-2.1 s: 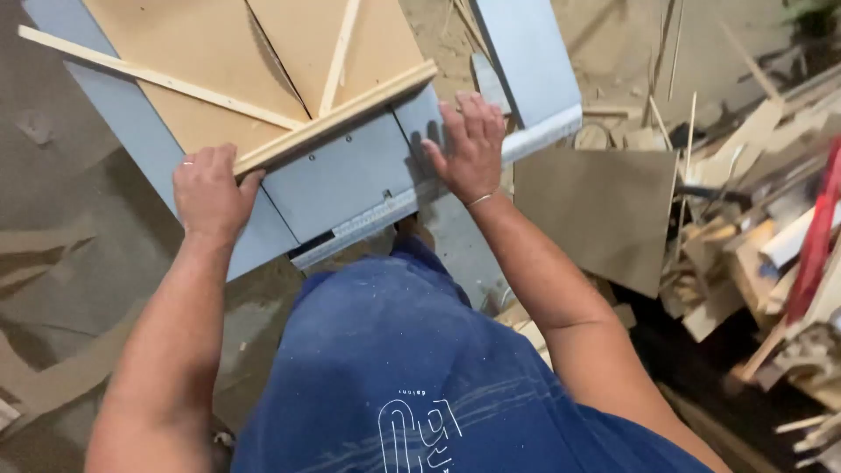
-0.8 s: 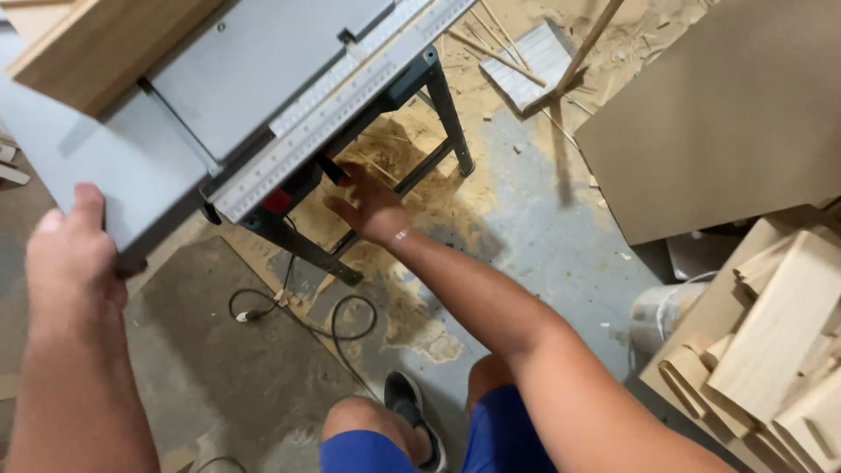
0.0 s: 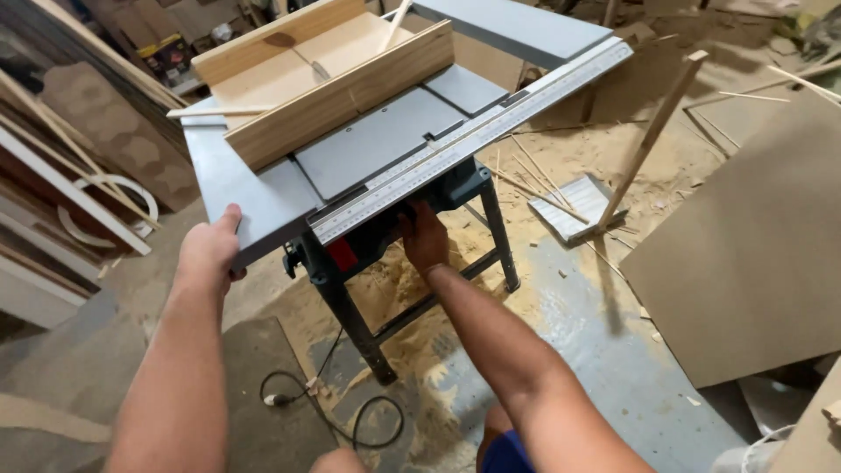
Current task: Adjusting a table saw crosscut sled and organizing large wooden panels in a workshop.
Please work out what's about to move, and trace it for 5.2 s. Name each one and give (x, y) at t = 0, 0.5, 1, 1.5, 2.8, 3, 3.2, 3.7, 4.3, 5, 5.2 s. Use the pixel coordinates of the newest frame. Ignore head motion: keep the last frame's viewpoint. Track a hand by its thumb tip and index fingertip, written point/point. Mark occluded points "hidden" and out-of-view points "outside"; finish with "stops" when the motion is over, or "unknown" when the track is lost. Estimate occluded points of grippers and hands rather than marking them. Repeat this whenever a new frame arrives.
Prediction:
wooden crosscut sled: (326, 79) (326, 79) (326, 79) (326, 79) (326, 79) (326, 79) (326, 79) (326, 79) (326, 79) (310, 64) (287, 81)
black saw adjustment crank: (409, 213) (420, 213) (417, 206) (388, 228) (413, 226) (391, 222) (402, 234) (400, 216) (392, 246) (404, 225) (368, 237)
left hand: (237, 205)/(225, 236) (238, 204)/(225, 232) (244, 203)/(229, 232) (241, 203)/(226, 231) (240, 203)/(220, 228) (247, 204)/(223, 230) (242, 202)/(222, 228) (245, 198)/(221, 228) (255, 193)/(200, 176) (219, 94)/(202, 91) (210, 85)/(192, 81)
right hand: (400, 212)/(407, 205) (417, 207)/(427, 204) (404, 200)/(413, 197) (377, 224)/(389, 224) (405, 226)/(417, 215) (382, 219)/(392, 213) (391, 233)/(393, 235) (381, 240)/(387, 214) (382, 244)/(388, 247) (404, 229)/(388, 232) (360, 231)/(359, 252)

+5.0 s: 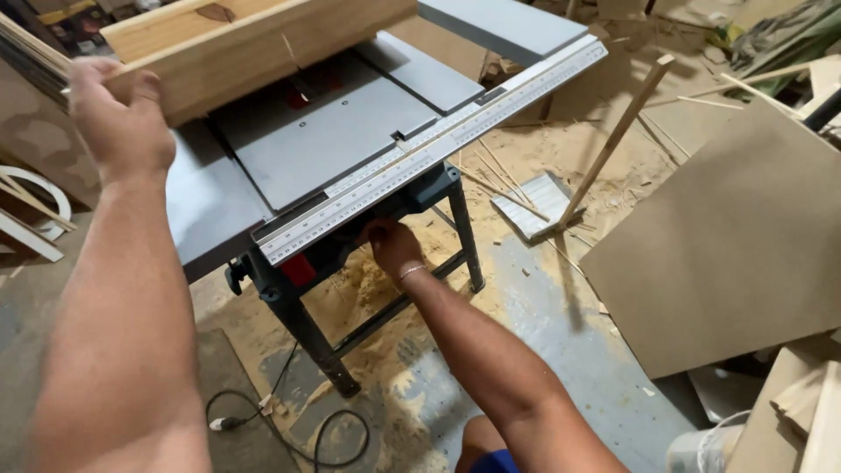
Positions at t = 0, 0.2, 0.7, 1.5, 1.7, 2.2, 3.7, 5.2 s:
wooden crosscut sled: (263, 42) (234, 61) (252, 20) (255, 25) (254, 22) (252, 35) (259, 40) (256, 47)
black saw adjustment crank: (377, 233) (337, 248) (357, 250) (341, 247) (375, 216) (353, 233) (364, 224) (378, 228)
left hand: (143, 74)/(118, 70) (128, 63)/(101, 55) (129, 57)/(97, 49) (140, 66)/(98, 54) (139, 65)/(99, 54) (138, 71)/(110, 61) (144, 79)/(113, 71) (146, 82)/(112, 73)
right hand: (378, 237)/(359, 241) (328, 242)/(326, 265) (357, 253)/(345, 248) (345, 256)/(339, 244) (366, 254)/(350, 234) (345, 255)/(337, 234) (355, 259)/(357, 235) (377, 233)/(376, 226)

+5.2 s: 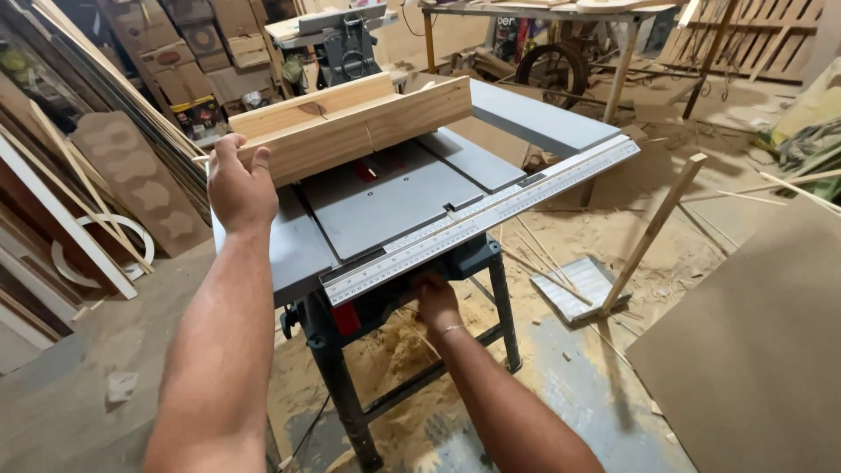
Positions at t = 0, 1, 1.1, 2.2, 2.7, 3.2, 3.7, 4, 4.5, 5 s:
wooden crosscut sled: (348, 126) (347, 128) (348, 128) (344, 130) (344, 127) (348, 131) (347, 126) (345, 126) (339, 137) (326, 112)
black saw adjustment crank: (423, 284) (391, 317) (405, 306) (387, 317) (405, 306) (416, 287) (404, 286) (386, 304) (396, 307) hidden
left hand: (263, 149)/(242, 141) (262, 151)/(241, 145) (263, 152)/(242, 144) (261, 151)/(231, 138) (261, 148)/(232, 136) (263, 151)/(236, 139) (262, 149)/(235, 140) (262, 150)/(236, 140) (279, 181)/(268, 177) (290, 192)/(270, 186)
right hand: (422, 288)/(420, 282) (378, 324)/(375, 320) (404, 314)/(397, 317) (373, 317)/(376, 315) (398, 312)/(397, 313) (412, 291)/(411, 287) (394, 305)/(401, 301) (382, 313)/(379, 302) (390, 332)/(391, 308) (378, 307)/(395, 311)

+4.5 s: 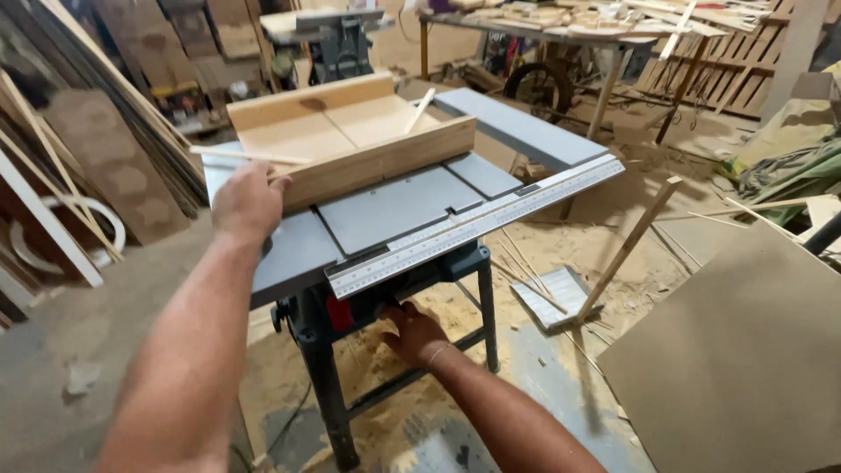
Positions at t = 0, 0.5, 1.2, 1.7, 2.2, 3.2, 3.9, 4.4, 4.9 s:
wooden crosscut sled: (348, 141) (336, 114) (338, 97) (347, 111) (341, 68) outside hidden hidden hidden
left hand: (286, 179)/(274, 174) (295, 190)/(276, 183) (279, 187)/(295, 191) (287, 194)/(292, 199) (280, 124)/(263, 117) outside unknown
right hand: (384, 335)/(385, 311) (375, 309)/(390, 314) (414, 272)/(417, 281) (433, 147)/(430, 141) (426, 105)/(426, 99) outside unknown

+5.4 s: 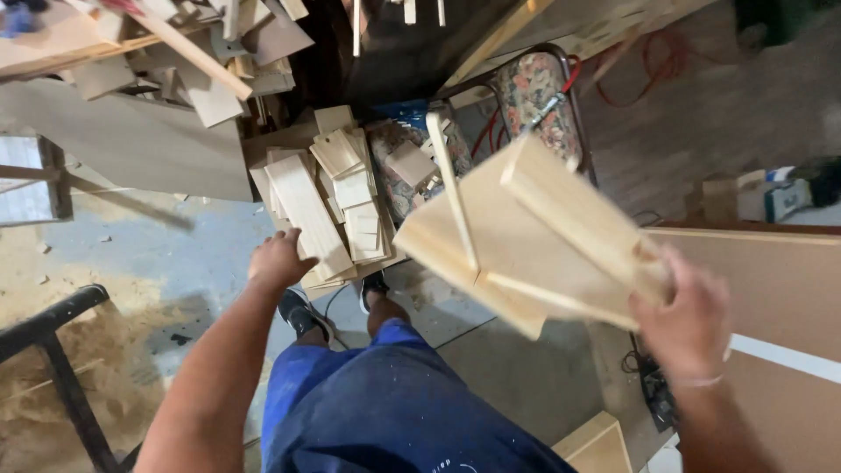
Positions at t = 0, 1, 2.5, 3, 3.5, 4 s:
wooden crosscut sled: (526, 236) (505, 249) (417, 85) (401, 60) (389, 80) (408, 107)
left hand: (318, 263)/(298, 232) (322, 160)/(275, 152) (325, 250)/(304, 256) (338, 244)/(320, 246) (312, 275)/(299, 274) (248, 408)/(246, 409)
right hand: (640, 293)/(646, 253) (561, 277)/(562, 255) (459, 69)/(445, 46) (450, 54)/(433, 9) (447, 56)/(448, 33) (425, 155)/(426, 127)

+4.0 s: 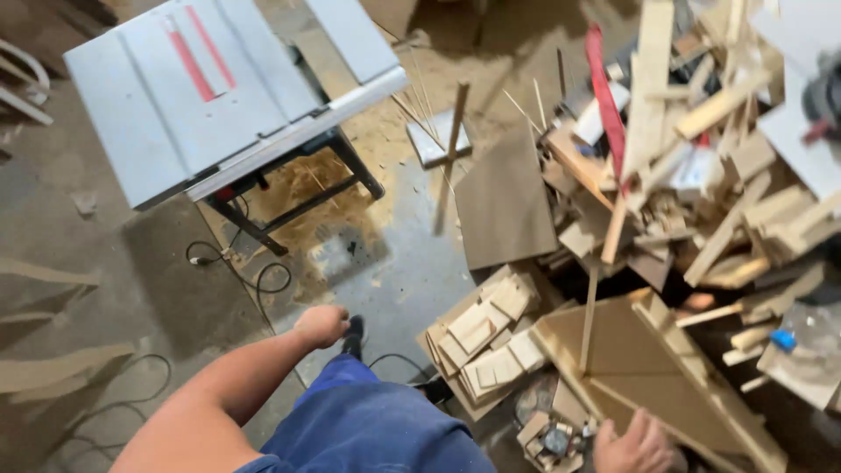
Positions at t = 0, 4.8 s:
right hand: (617, 416)/(643, 410) outside

